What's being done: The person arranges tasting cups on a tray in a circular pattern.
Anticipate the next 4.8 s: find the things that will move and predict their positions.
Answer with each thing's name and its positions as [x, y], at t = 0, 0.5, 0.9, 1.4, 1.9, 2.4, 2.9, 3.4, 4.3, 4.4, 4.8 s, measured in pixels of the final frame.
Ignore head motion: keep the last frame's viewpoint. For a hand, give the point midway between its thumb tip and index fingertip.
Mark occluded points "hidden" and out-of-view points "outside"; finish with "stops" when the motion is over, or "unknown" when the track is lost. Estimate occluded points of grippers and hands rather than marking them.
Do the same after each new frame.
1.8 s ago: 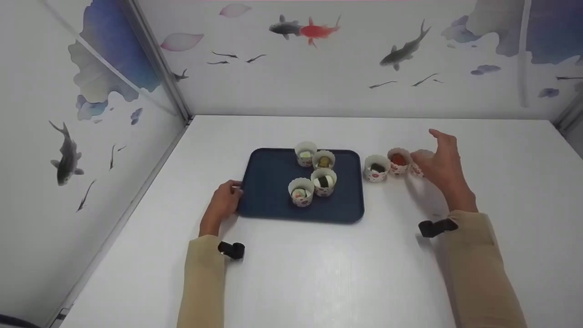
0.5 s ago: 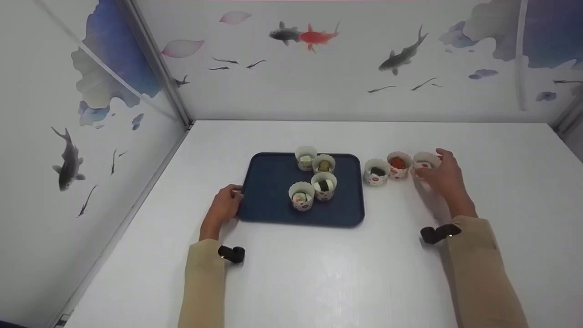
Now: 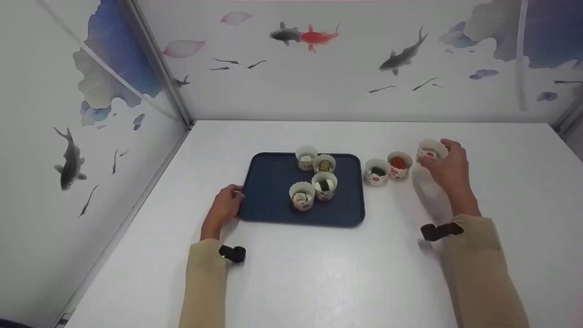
paper cup with red-dot white sushi: [431, 153] [414, 150] [388, 157] [354, 164] [316, 163] [292, 168] [280, 180] [279, 187] [281, 192] stops
right hand: [435, 149] [416, 148] [390, 154] [357, 161] [317, 162] [294, 167] [282, 178] [282, 186] [295, 177] [302, 170] [328, 161]

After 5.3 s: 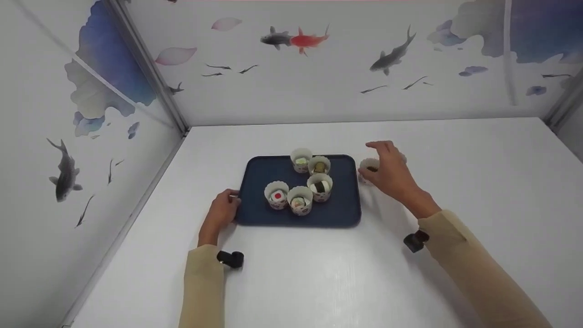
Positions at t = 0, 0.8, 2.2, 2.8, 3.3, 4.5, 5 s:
paper cup with orange roe sushi: [392, 163] [391, 162] [390, 152] [361, 149] [334, 150] [284, 161] [275, 167]
right hand: [367, 159] [387, 160] [391, 151] [361, 151] [337, 149] [286, 162] [278, 170]

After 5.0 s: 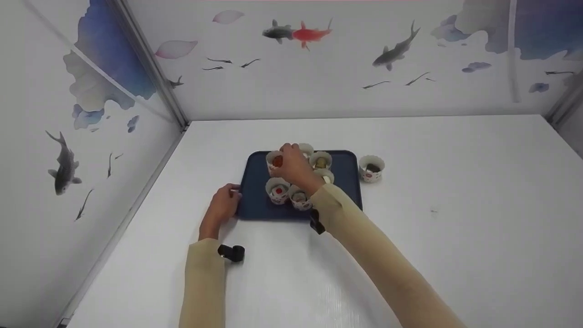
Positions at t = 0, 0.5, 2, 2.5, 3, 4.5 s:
right hand: [279, 165] [278, 168] [306, 146] [326, 147] [351, 152] [373, 162]

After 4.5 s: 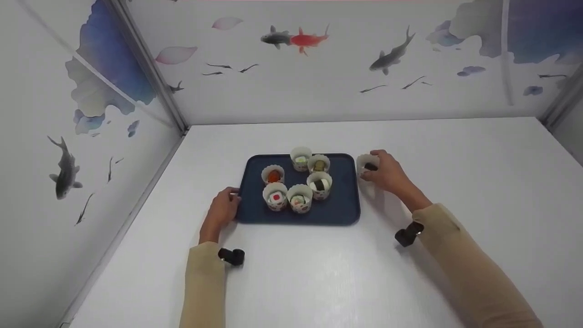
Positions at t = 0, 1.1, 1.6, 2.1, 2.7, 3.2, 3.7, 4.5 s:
paper cup with dark green sushi: [368, 166] [336, 153] [306, 152] [289, 153] [279, 150] [280, 153] [278, 159] [280, 160]
right hand: [371, 164] [338, 153] [310, 152] [294, 152] [284, 149] [284, 152] [284, 158] [290, 150]

